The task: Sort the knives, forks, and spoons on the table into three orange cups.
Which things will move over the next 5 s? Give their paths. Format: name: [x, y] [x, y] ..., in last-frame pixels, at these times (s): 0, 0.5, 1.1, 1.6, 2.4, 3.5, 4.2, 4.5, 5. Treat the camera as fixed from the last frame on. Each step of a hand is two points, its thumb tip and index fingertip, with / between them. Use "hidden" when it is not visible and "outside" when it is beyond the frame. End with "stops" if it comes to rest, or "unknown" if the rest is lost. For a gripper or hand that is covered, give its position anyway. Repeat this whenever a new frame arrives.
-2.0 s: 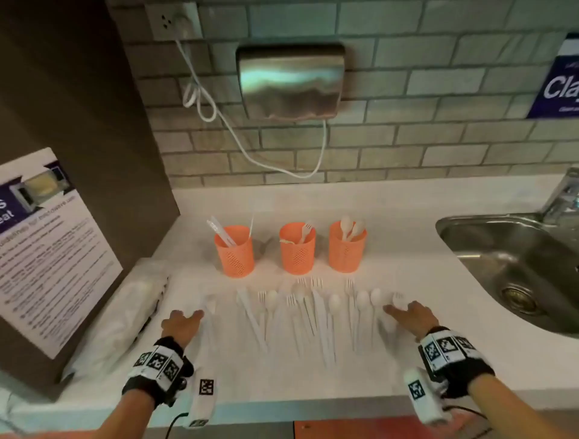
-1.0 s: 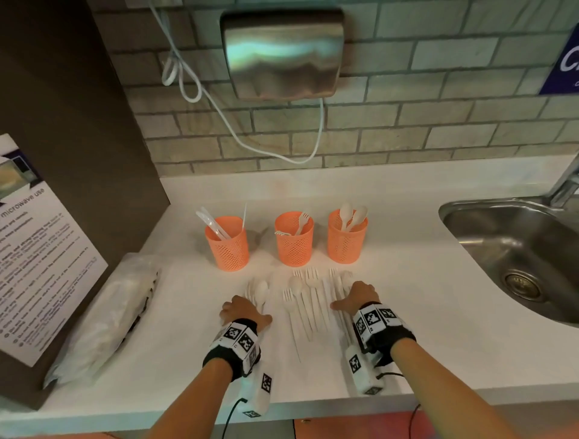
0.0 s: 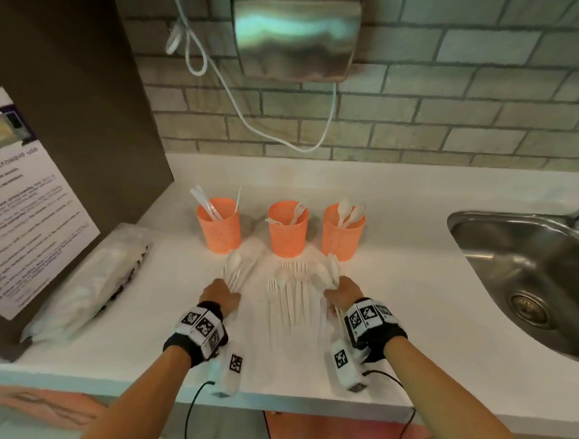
bunch of white plastic cutlery: [331, 279] [308, 262] [340, 239] [344, 216] [311, 225] [304, 215] [305, 237] [303, 242] [303, 244]
small bunch of white plastic cutlery: [235, 272] [301, 257] hidden hidden hidden hidden hidden hidden hidden
bunch of white plastic knives: hidden hidden hidden hidden hidden hidden [233, 175] [265, 206] [260, 184]
left hand: [237, 295]/[224, 291] [305, 271]/[300, 260] [326, 259]/[326, 230] [322, 212]/[331, 205] [287, 235]/[310, 239] [260, 219]/[263, 210] [235, 149]/[242, 160] [285, 209]/[280, 217] [277, 195]/[269, 203]
right hand: [327, 293]/[329, 293] [312, 248]/[296, 270] [320, 228]/[307, 235] [321, 202]/[328, 206] [279, 225]/[287, 214] [277, 231]/[289, 224] [287, 257]/[297, 236] [288, 256]/[297, 241] [291, 259]/[300, 245]

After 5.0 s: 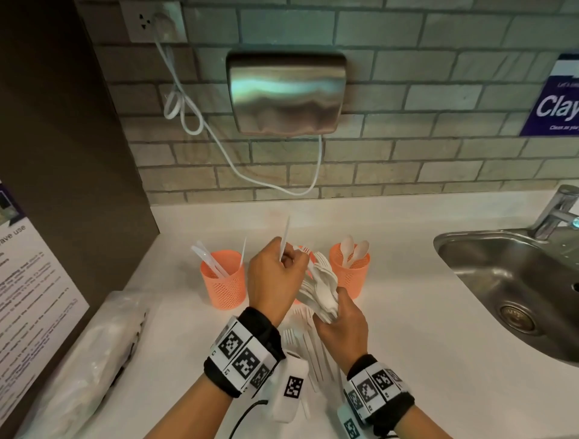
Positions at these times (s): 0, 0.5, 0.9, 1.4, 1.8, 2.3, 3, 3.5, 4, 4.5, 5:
bunch of white plastic cutlery: [320, 291] [320, 286] [327, 292] [321, 298] [318, 301] [324, 309] [323, 312] [322, 314] [320, 317] [323, 316] [329, 314]
bunch of white plastic knives: [284, 243] [276, 235] [264, 262] [282, 252] [273, 243] [267, 266] [280, 261] [249, 269] [269, 261] [268, 259] [257, 271]
left hand: [301, 250]/[297, 261] [273, 216]/[278, 227] [277, 251]/[283, 256] [293, 253]/[291, 257] [281, 230]/[277, 235] [285, 261]/[284, 266] [294, 261]/[292, 277] [262, 255]/[265, 255] [284, 256]/[285, 265] [280, 249]/[281, 256] [261, 240]/[272, 256]
right hand: [313, 309]/[319, 294] [313, 310]/[318, 292] [306, 311]/[312, 305] [300, 322]/[304, 316] [300, 328]/[299, 320] [308, 326]/[307, 314] [309, 335]/[303, 322] [311, 338]/[306, 326] [310, 343]/[307, 333] [313, 340]/[312, 331] [314, 335]/[315, 327]

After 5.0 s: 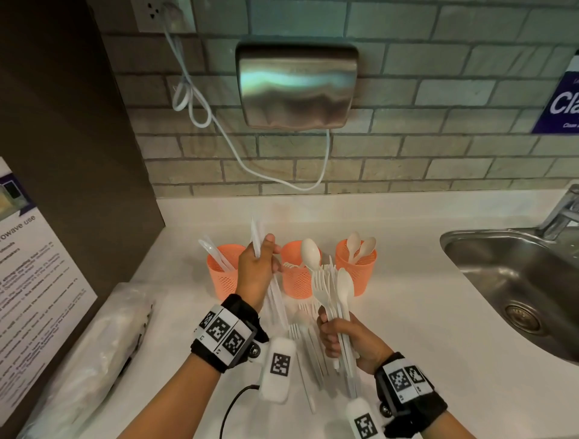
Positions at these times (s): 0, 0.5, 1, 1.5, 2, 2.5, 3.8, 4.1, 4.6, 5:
bunch of white plastic cutlery: [337, 310] [333, 303] [340, 295] [341, 295] [336, 296] [337, 305] [356, 294] [355, 295] [347, 315] [340, 325]
bunch of white plastic knives: [265, 265] [290, 243] [294, 248] [315, 247] [312, 249] [253, 254] [244, 248] [215, 250] stops
left hand: [270, 235]/[280, 250] [303, 238]/[305, 229] [318, 250]/[316, 254] [332, 258]/[326, 263] [327, 257]/[323, 264] [256, 226]/[260, 229] [248, 227]/[239, 219] [258, 210]/[253, 205] [314, 268]/[327, 256] [327, 280]/[322, 259]
right hand: [322, 330]/[322, 322] [319, 328]/[311, 316] [323, 315]/[318, 305] [320, 311]/[322, 312] [316, 309]/[320, 312] [323, 321]/[327, 325] [337, 309]/[342, 314] [332, 302]/[340, 312] [333, 311]/[322, 311] [318, 326]/[312, 319]

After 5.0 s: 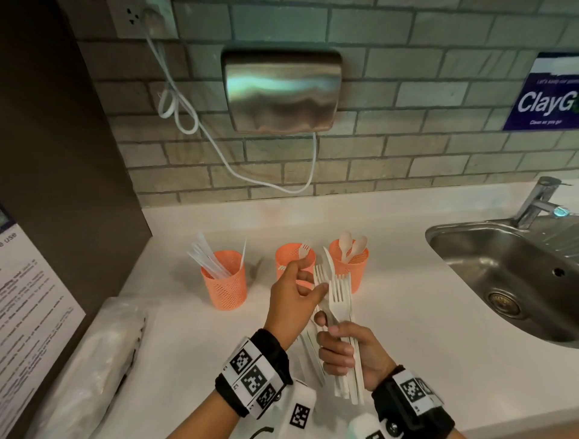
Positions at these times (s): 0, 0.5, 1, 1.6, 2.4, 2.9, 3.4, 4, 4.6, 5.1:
bunch of white plastic cutlery: [342, 324] [337, 324] [340, 317] [367, 308] [372, 303] [366, 298] [363, 290] [356, 295] [354, 288] [351, 288]
bunch of white plastic forks: [320, 281] [305, 291] [304, 291] [321, 288] [328, 298] [322, 292] [312, 293] [303, 282] [320, 256] [292, 253]
left hand: [326, 280]/[319, 260] [303, 279]/[303, 283] [313, 286]/[314, 280] [348, 280]/[353, 276] [367, 297]/[360, 285] [349, 284]/[352, 295] [333, 281]/[339, 289] [335, 272]/[337, 273] [336, 245]/[335, 245] [312, 240]/[324, 245]
right hand: [320, 327]/[314, 320] [324, 338]/[297, 318] [315, 313]/[302, 315] [350, 317]/[330, 313] [350, 306]/[355, 316] [348, 297]/[345, 312] [342, 295]/[334, 296] [335, 310]/[345, 310] [335, 303]/[348, 305] [331, 299]/[341, 305]

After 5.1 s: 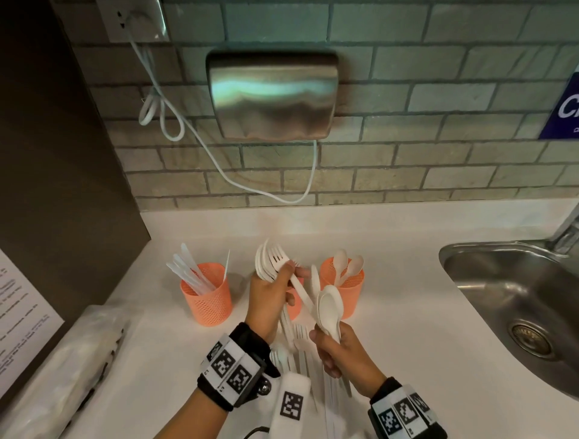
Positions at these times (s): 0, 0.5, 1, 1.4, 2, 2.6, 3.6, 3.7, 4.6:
bunch of white plastic cutlery: [330, 321] [341, 318] [371, 309] [369, 312] hidden hidden [341, 266] stops
bunch of white plastic forks: [277, 272] [242, 250] [271, 245] [281, 272] stops
left hand: [290, 263]/[302, 270] [249, 229]/[255, 223] [287, 235]/[290, 231] [271, 253]/[285, 248] unknown
right hand: [306, 333]/[317, 341] [317, 323]/[321, 337] [350, 312]/[351, 324] [348, 311]/[345, 318] unknown

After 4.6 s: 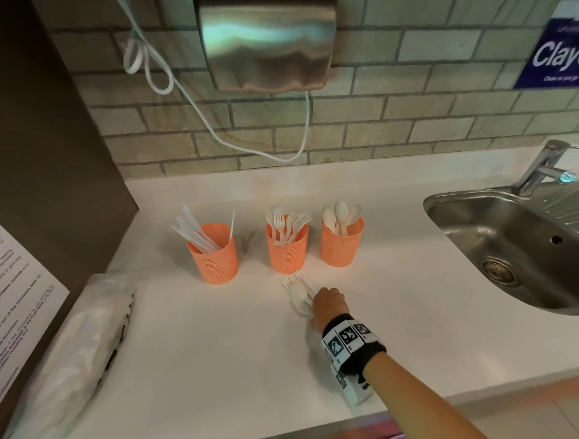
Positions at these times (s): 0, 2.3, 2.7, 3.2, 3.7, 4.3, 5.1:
bunch of white plastic forks and knives: hidden hidden [358, 316] [363, 296] [340, 292] [327, 287] [331, 275]
pair of white plastic knives: hidden hidden [331, 274] [283, 278] [282, 263] [275, 244] [206, 224]

